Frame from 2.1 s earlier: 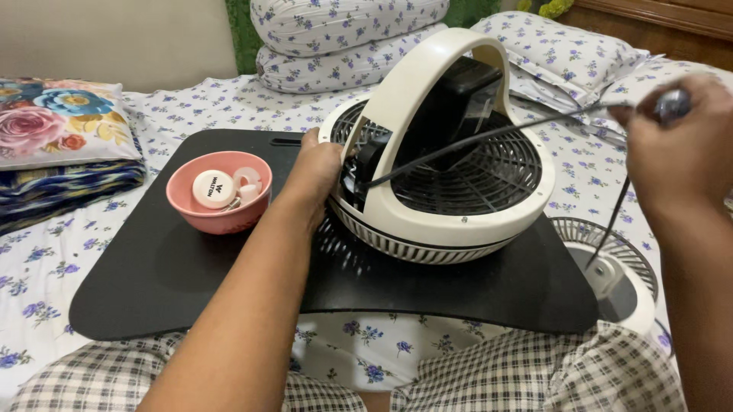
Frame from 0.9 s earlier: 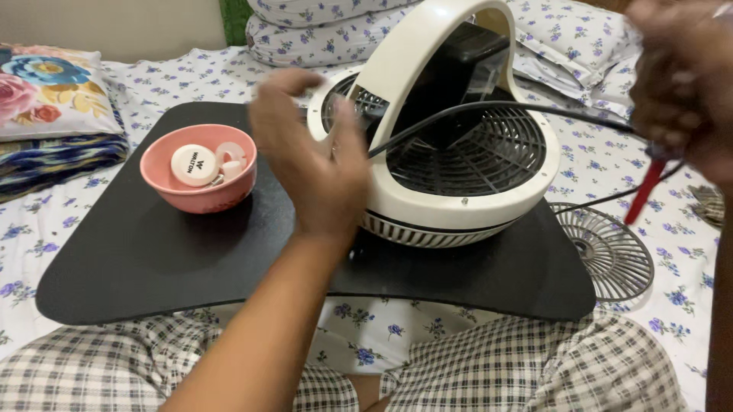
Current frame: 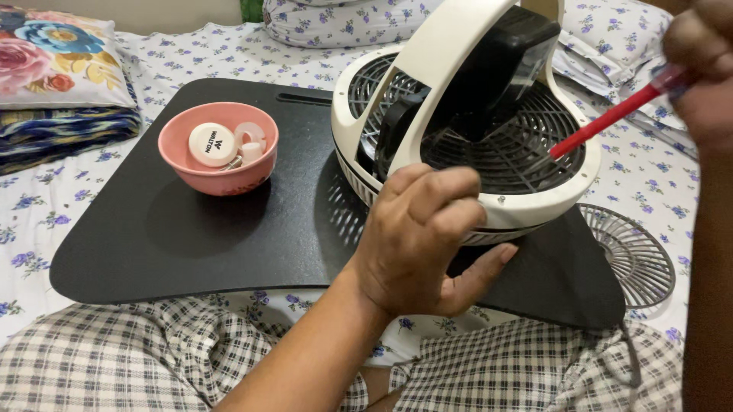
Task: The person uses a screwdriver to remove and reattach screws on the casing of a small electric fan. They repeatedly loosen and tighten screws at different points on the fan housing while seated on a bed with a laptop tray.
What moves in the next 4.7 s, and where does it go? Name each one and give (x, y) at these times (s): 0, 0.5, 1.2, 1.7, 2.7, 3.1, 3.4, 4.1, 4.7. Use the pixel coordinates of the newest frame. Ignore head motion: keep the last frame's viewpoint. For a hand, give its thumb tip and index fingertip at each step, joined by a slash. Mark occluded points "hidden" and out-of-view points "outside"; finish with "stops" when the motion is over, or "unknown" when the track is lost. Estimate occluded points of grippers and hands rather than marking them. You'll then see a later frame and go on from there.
red screwdriver with clear handle: (655, 88) (613, 107) (576, 105) (580, 109) (580, 75) (589, 96) (581, 91) (567, 92) (585, 85)
black power cord: (628, 349) (568, 294) stops
left hand: (514, 245)/(487, 200) (499, 217)/(496, 191) (491, 216)/(491, 190) (493, 220)/(491, 193) (526, 152)/(539, 144) (548, 153)/(551, 128) (534, 139)/(542, 127) (529, 140)/(539, 135) (536, 149)/(537, 143)
right hand: outside outside/(718, 55) outside/(675, 61) outside/(676, 39) outside outside/(687, 10) outside outside outside

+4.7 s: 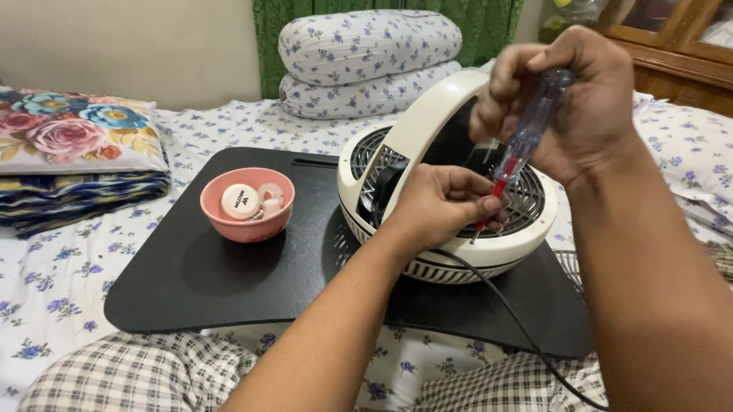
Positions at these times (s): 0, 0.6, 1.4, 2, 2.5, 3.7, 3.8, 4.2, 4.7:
small metal screw: (473, 241) (474, 240) (471, 238) (475, 239) (471, 240) (474, 241) (475, 239) (482, 232) (481, 224)
left hand: (498, 202)/(500, 196) (493, 202)/(495, 196) (493, 201)/(492, 200) (502, 212)/(499, 208) (493, 204)/(502, 204) (499, 208)/(498, 203) (498, 210)/(501, 204) (501, 203)/(505, 203) (494, 202)/(506, 210)
right hand: (544, 41)/(539, 91) (550, 45)/(531, 78) (588, 33)/(554, 71) (596, 45)/(557, 96) (555, 35)/(552, 106) (595, 58)/(557, 111) (586, 51)/(541, 116) (563, 40)/(556, 108) (540, 25)/(546, 86)

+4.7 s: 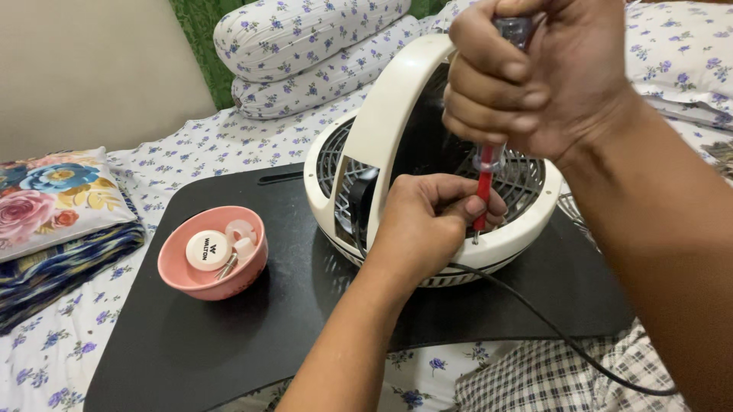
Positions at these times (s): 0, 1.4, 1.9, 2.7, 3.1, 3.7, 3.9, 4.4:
small metal screw: (475, 240) (473, 249) (474, 249) (477, 250) (472, 251) (464, 251) hidden hidden
left hand: (483, 197)/(500, 205) (493, 198)/(506, 204) (514, 215)/(497, 205) (491, 207)/(506, 207) (491, 207)/(492, 194) (484, 205)/(507, 208) (497, 213)/(499, 203) (491, 211)/(491, 193)
right hand: outside/(519, 64) (517, 14)/(488, 67) outside/(497, 62) (475, 147)/(483, 77) (490, 151)/(488, 103) (494, 141)/(481, 91) (479, 146)/(502, 92) (500, 148)/(505, 103)

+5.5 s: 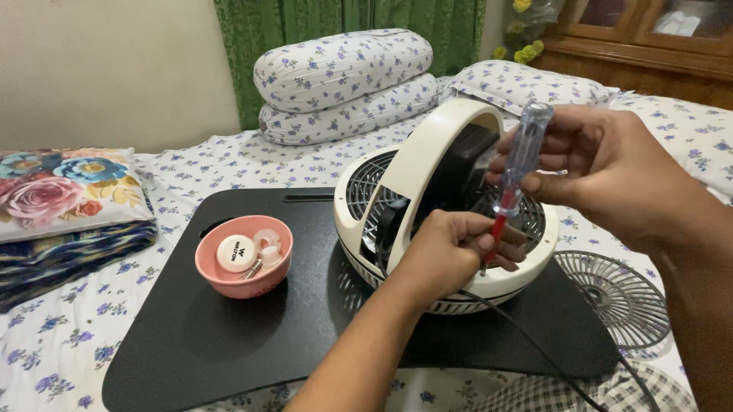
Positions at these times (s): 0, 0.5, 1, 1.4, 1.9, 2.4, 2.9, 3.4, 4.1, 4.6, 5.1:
left hand: (502, 238)/(522, 237) (496, 235)/(515, 234) (494, 234)/(498, 227) (504, 240)/(501, 221) (498, 232)/(522, 229) (493, 234)/(515, 234) (499, 236)/(504, 232) (510, 243)/(504, 225) (505, 238)/(501, 226) (491, 235)/(517, 236) (491, 237)/(511, 241)
right hand: (520, 186)/(512, 146) (506, 165)/(501, 116) (492, 181)/(523, 152) (510, 184)/(519, 151) (513, 174)/(506, 137) (487, 164)/(482, 116) (482, 178)/(527, 163) (512, 176)/(520, 152) (497, 168)/(505, 136) (503, 180)/(497, 138) (456, 177)/(508, 164)

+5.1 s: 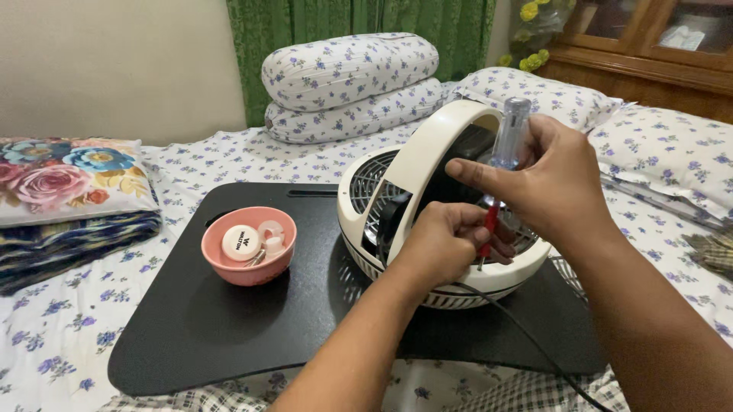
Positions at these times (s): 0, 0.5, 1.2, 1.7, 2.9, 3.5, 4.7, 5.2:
red screwdriver with clear handle: (499, 183) (613, 163) (442, 178) (300, 221) (265, 238) (265, 227) (292, 194) (462, 195)
pink bowl of small parts: (249, 246) (249, 246) (242, 240) (250, 239) (256, 242) (254, 243) (274, 254) (280, 254)
left hand: (487, 234)/(506, 238) (454, 195)/(466, 165) (208, 245)/(186, 278) (215, 245)/(206, 254) (215, 244)/(219, 257) (214, 246)/(219, 260) (236, 251)/(242, 265) (241, 251)/(226, 257)
right hand: (456, 173)/(506, 162) (674, 89)/(626, 111) (398, 168)/(412, 164) (281, 238)/(283, 209) (272, 275)/(273, 261) (265, 257)/(273, 242) (271, 210)/(285, 194) (429, 218)/(440, 218)

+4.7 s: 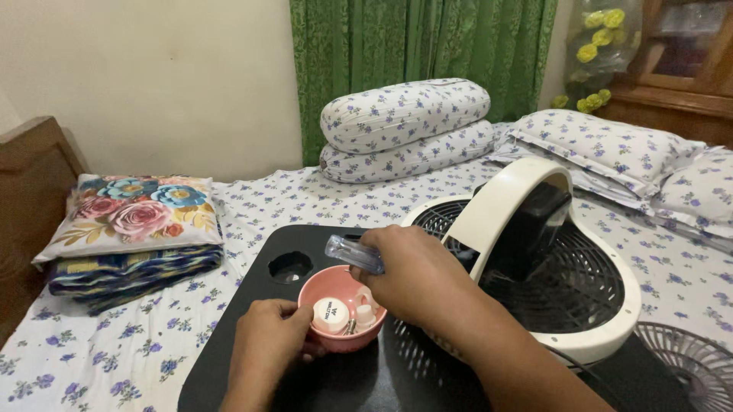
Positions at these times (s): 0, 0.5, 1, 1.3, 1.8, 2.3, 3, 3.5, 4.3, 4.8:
cream and black electric fan: (521, 263) (521, 263) (517, 274) (524, 269) (513, 263) (515, 272) (504, 263) (506, 262) stops
red screwdriver with clear handle: (372, 259) (556, 270) (677, 269) (674, 277) (708, 287) (645, 297) (644, 310) (625, 307) (641, 307) (636, 303)
small metal screw: hidden (507, 292) hidden hidden hidden hidden (586, 333) (579, 328) (600, 337) (597, 336)
left hand: (308, 306)/(312, 319) (313, 306)/(297, 310) (486, 301)/(425, 262) (528, 308)/(453, 260) (448, 275)/(441, 240) (535, 288)/(526, 256) (572, 331)/(572, 309) (573, 332)/(571, 309) (588, 343)/(581, 322) (591, 345)/(585, 325)
right hand: (353, 275)/(364, 257) (519, 293)/(530, 291) (619, 283)/(639, 285) (621, 287)/(645, 297) (647, 283)/(670, 305) (595, 311)/(614, 313) (591, 332)/(610, 336) (586, 335)/(611, 331) (606, 337)/(617, 338) (617, 343)/(624, 336)

